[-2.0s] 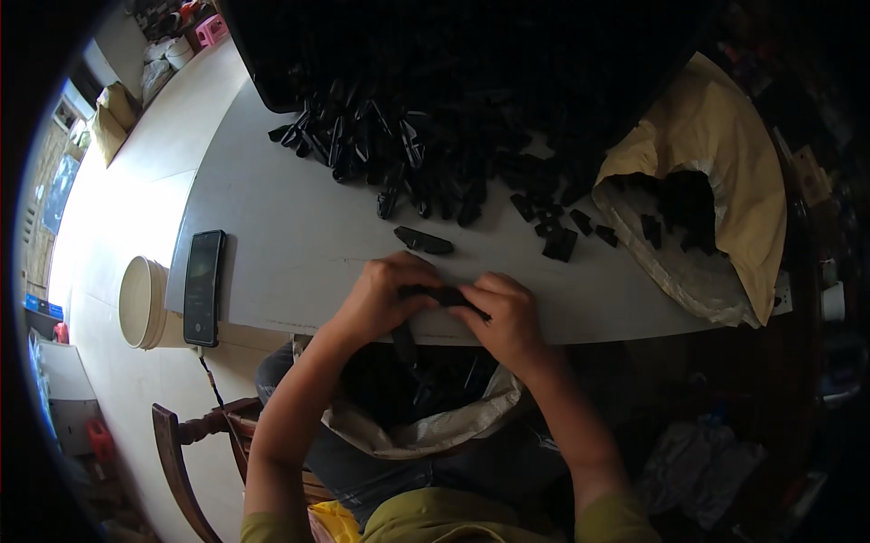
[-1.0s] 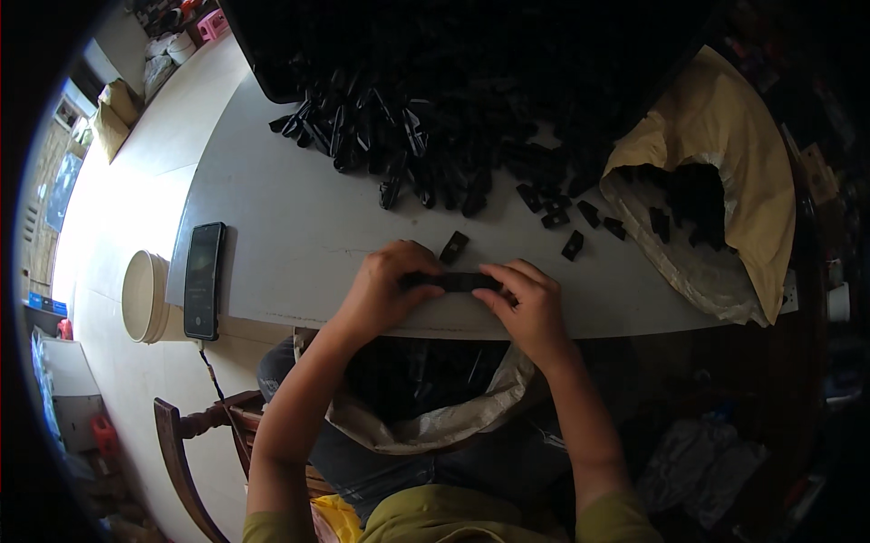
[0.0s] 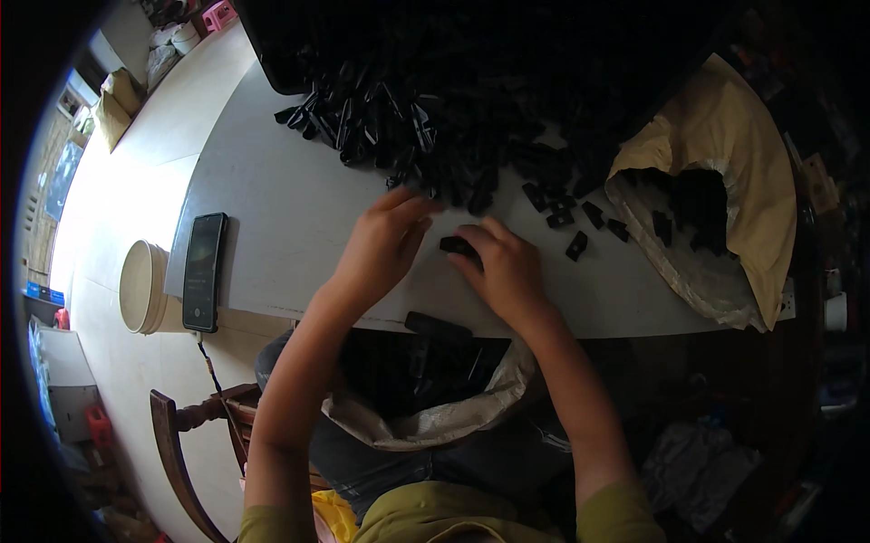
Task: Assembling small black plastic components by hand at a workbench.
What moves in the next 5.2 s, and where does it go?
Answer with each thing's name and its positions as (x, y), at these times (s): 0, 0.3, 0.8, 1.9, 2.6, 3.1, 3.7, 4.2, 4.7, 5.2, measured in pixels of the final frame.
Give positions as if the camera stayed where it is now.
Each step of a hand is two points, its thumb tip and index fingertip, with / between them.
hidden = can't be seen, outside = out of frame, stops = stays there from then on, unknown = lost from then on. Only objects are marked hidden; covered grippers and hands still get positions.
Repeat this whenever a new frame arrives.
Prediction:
small black plastic cap: (458, 247) (518, 275) (497, 287) hidden hidden hidden hidden hidden hidden hidden
long black plastic clip body: (483, 191) (483, 191) (483, 191) (464, 253) (459, 274) (469, 294) hidden hidden hidden hidden
small black plastic cap: (576, 246) (576, 246) (576, 246) (561, 271) (499, 278) hidden hidden hidden hidden hidden
long black plastic clip body: hidden hidden hidden hidden hidden hidden (445, 266) (439, 287) (467, 311) (467, 311)
small black plastic cap: hidden hidden (557, 218) (557, 218) (557, 218) (537, 228) (474, 324) (485, 287) hidden hidden
long black plastic clip body: hidden hidden hidden hidden hidden hidden (481, 188) (481, 188) (481, 188) (475, 221)
small black plastic cap: hidden hidden hidden hidden hidden hidden (533, 199) (533, 199) (533, 199) (547, 244)
left hand: (427, 235)/(440, 213) (443, 211)/(454, 193) (437, 289)/(440, 267) (462, 262)/(470, 236) (453, 280)/(464, 256) (417, 193)/(421, 180) (430, 279)/(437, 257) (433, 300)/(437, 276) (445, 285)/(454, 257) (472, 232)/(479, 204)
right hand: (461, 255)/(465, 231) (510, 278)/(522, 262) (488, 297)/(492, 274) (541, 270)/(549, 251) (489, 288)/(487, 261) (538, 238)/(532, 218) (476, 331)/(480, 309) (478, 301)/(478, 276) (499, 258)/(506, 238) (535, 246)/(543, 222)

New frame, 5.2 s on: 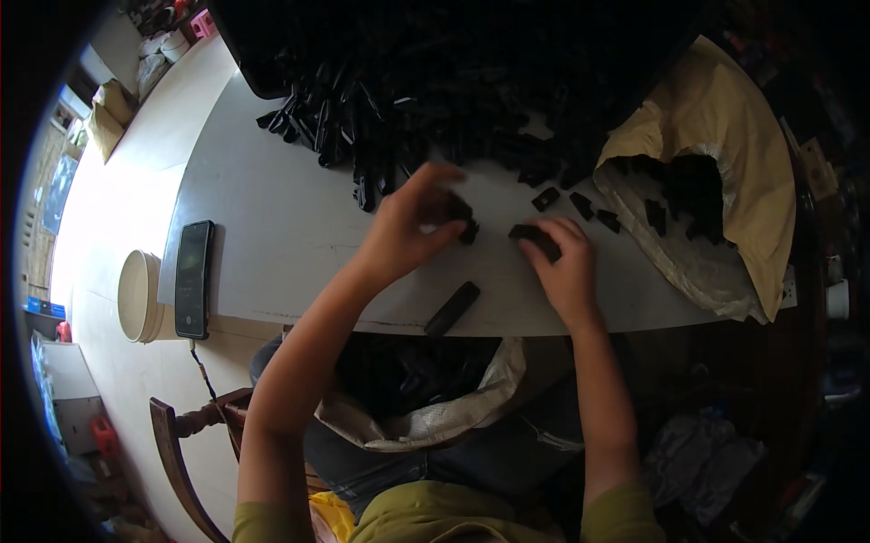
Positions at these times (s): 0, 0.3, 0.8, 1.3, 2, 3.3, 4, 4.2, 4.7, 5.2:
long black plastic clip body: (458, 217) (439, 249) (450, 259) (453, 267) (469, 277) hidden hidden hidden hidden hidden
small black plastic cap: (534, 238) (497, 256) (501, 270) (504, 273) hidden hidden hidden hidden hidden hidden
long black plastic clip body: (413, 178) (413, 178) (413, 178) (413, 178) (415, 178) (428, 325) hidden hidden hidden hidden
long black plastic clip body: hidden hidden hidden hidden hidden hidden (466, 209) (449, 253) (447, 267) hidden
small black plastic cap: hidden hidden hidden hidden hidden hidden (552, 224) (494, 247) (495, 273) hidden
left hand: (457, 228)/(462, 200) (437, 257)/(439, 235) (438, 267)/(447, 246) (442, 275)/(452, 254) (400, 177)/(414, 162) (416, 294)/(429, 281) (472, 222)/(468, 195) (450, 262)/(448, 237) (440, 278)/(446, 257) (405, 217)/(403, 178)
right hand: (524, 240)/(531, 216) (488, 264)/(490, 239) (490, 279)/(489, 253) (493, 283)/(491, 257) (551, 214)/(543, 195) (539, 218)/(542, 195) (542, 229)/(538, 203) (488, 255)/(484, 222) (482, 283)/(482, 257) (545, 148)/(561, 123)

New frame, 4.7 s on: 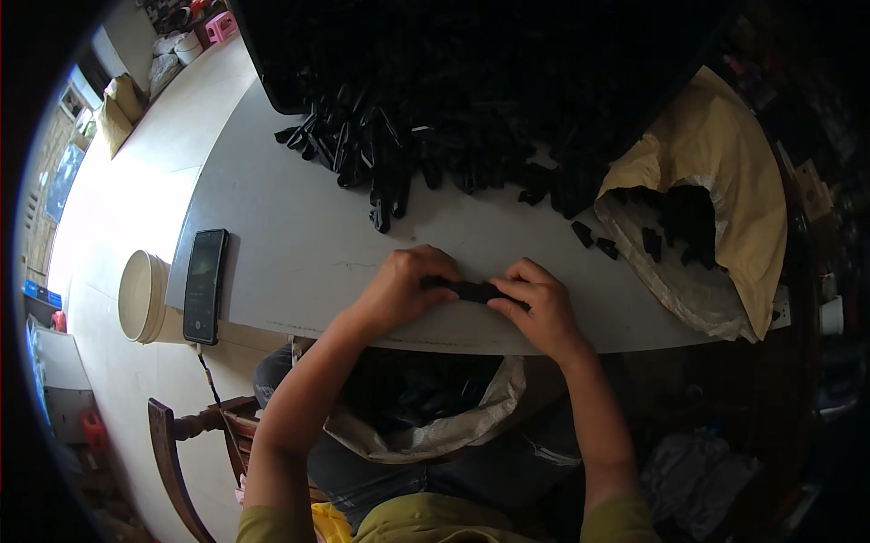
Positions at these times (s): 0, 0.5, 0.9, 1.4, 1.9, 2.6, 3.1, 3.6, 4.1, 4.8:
long black plastic clip body: hidden hidden (370, 217) (344, 252) stops
long black plastic clip body: hidden hidden hidden hidden hidden (461, 314) (444, 334) hidden hidden hidden
small black plastic cap: hidden hidden hidden (553, 289) (553, 289) (515, 311) (481, 338) hidden hidden hidden
long black plastic clip body: hidden hidden hidden (386, 284) (390, 285) (385, 287) (385, 287) (393, 285) (423, 324) hidden
bunch of black plastic parts: hidden (575, 163) (516, 196) (459, 225) stops
left hand: (449, 298)/(454, 278) (417, 239)/(418, 202) (435, 263)/(434, 227) (390, 302)/(394, 270) (398, 295)/(399, 267) (449, 340)/(456, 324) (444, 348)/(450, 326) (389, 307)/(383, 294) (408, 333)/(413, 311) (384, 330)/(387, 309)
right hand: (488, 304)/(489, 280) (549, 177)/(565, 154) (488, 209)/(511, 180) (564, 211)/(566, 191) (566, 208)/(567, 188) (510, 318)/(517, 298) (468, 347)/(470, 327) (424, 271)/(423, 256) (466, 328)/(463, 291) (562, 271)/(569, 248)

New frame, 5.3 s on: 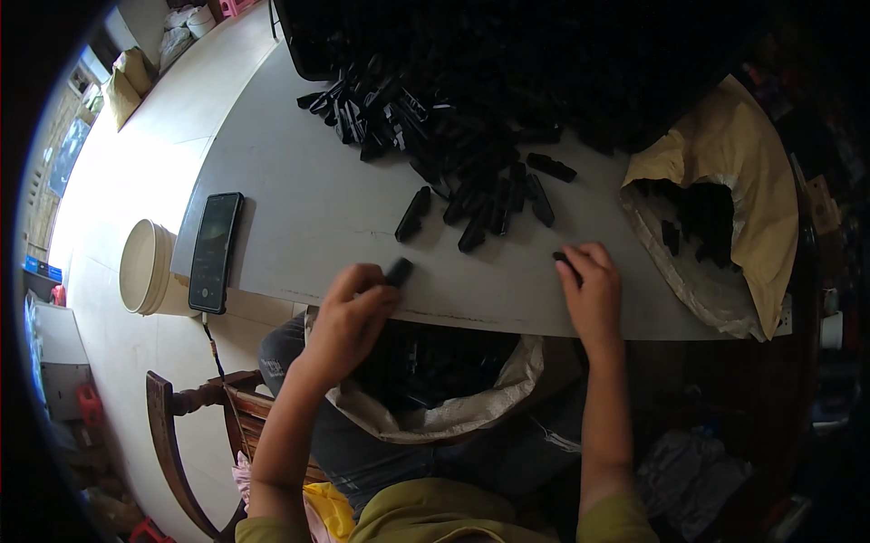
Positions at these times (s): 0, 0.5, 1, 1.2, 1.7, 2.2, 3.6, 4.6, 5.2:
long black plastic clip body: (390, 278) (458, 296) (443, 305) (433, 302) (442, 309) hidden hidden hidden hidden
small black plastic cap: (567, 265) (465, 265) (464, 274) (470, 300) (494, 308) hidden hidden hidden hidden
bunch of black plastic parts: (487, 198) (487, 198) (487, 198) (487, 198) (487, 198) (487, 198) (427, 233) (390, 214) (390, 214)
long black plastic clip body: hidden hidden hidden hidden hidden hidden hidden (398, 284) (438, 316)
left hand: (391, 306)/(394, 293) (447, 311)/(455, 289) (432, 321)/(437, 296) (432, 320)/(433, 299) (429, 322)/(432, 301) (405, 337)/(411, 309) (423, 244)/(426, 202) (406, 296)/(395, 263) (425, 325)/(427, 304)
right hand: (565, 262)/(570, 249) (519, 268)/(515, 248) (464, 286)/(463, 260) (465, 308)/(466, 286) (482, 322)/(483, 298) (600, 267)/(608, 244) (513, 220)/(541, 185) (496, 299)/(503, 269) (481, 296)/(492, 277)

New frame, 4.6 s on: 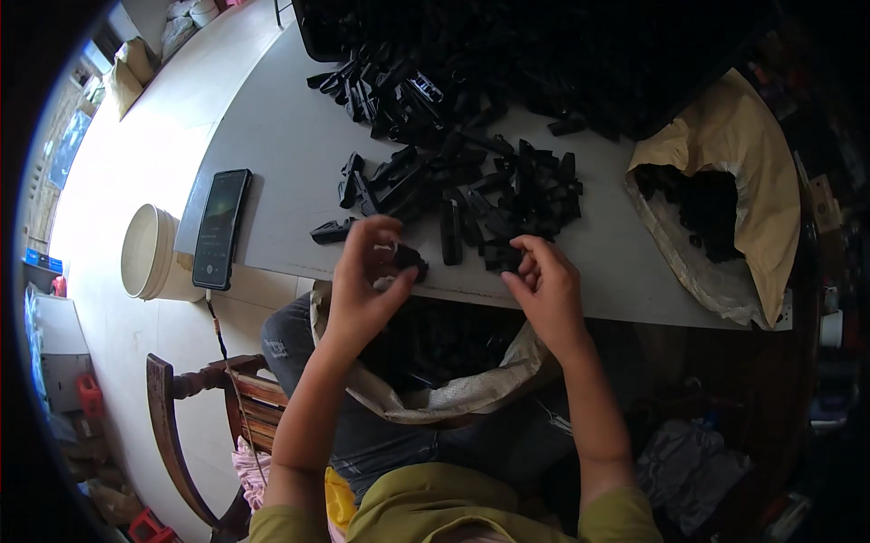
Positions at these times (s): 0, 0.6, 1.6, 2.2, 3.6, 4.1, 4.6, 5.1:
long black plastic clip body: (406, 259) (445, 292) hidden hidden hidden hidden hidden hidden
long black plastic clip body: hidden (429, 230) (429, 230) (435, 292) hidden hidden hidden hidden
small black plastic cap: hidden hidden (509, 260) (474, 300) hidden hidden hidden hidden
long black plastic clip body: hidden (449, 237) (449, 237) (449, 237) (443, 278) (448, 284) hidden hidden
small black plastic cap: hidden hidden (480, 250) (480, 250) (506, 258) (476, 289) hidden hidden
long black plastic clip body: hidden hidden hidden (457, 214) (457, 214) (457, 214) (452, 261) (454, 283)
small black plastic cap: hidden hidden hidden hidden hidden hidden (522, 260) (510, 296)
left hand: (414, 271)/(403, 238) (432, 301)/(435, 280) (433, 314)/(440, 288) (411, 302)/(417, 277) (431, 287)/(433, 264) (440, 296)/(450, 274) (443, 279)/(452, 251) (444, 294)/(459, 274)
right hand: (503, 277)/(510, 247) (489, 272)/(501, 253) (489, 295)/(505, 268) (464, 309)/(464, 277) (501, 275)/(492, 247) (472, 305)/(473, 278) (508, 270)/(517, 250) (496, 305)/(497, 279)

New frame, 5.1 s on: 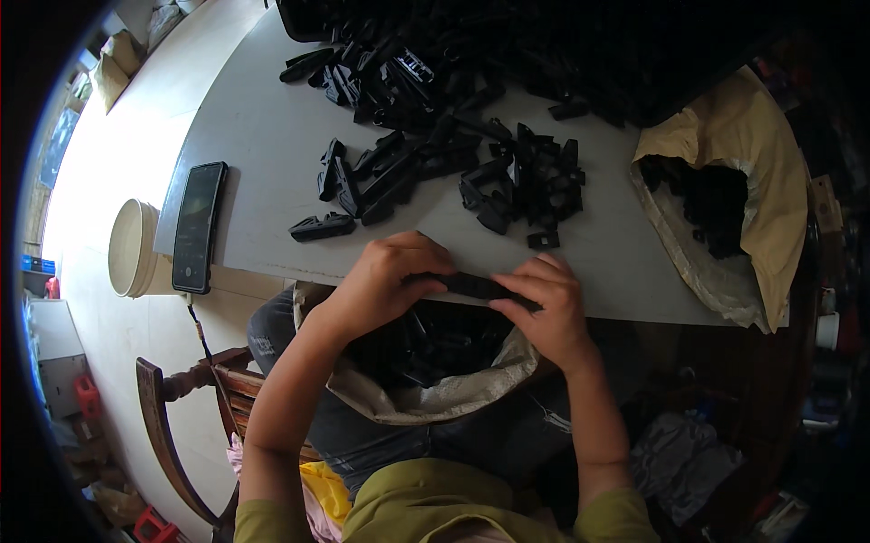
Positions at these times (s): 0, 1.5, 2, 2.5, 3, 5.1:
long black plastic clip body: (322, 227) (322, 227) (435, 241) (459, 253) (467, 246) (455, 267)
small black plastic cap: (542, 239) (532, 238) (528, 258) (512, 258) (518, 249) (562, 229)
left hand: (438, 291)/(454, 270) (410, 278)/(413, 254) (419, 271)/(422, 252) (452, 268)/(459, 237) (457, 246)/(452, 237) (443, 281)/(454, 252)
right hand: (493, 302)/(495, 275) (504, 254)/(522, 235) (516, 259)/(523, 236) (496, 267)/(501, 243) (508, 263)/(515, 237) (490, 286)/(499, 260)

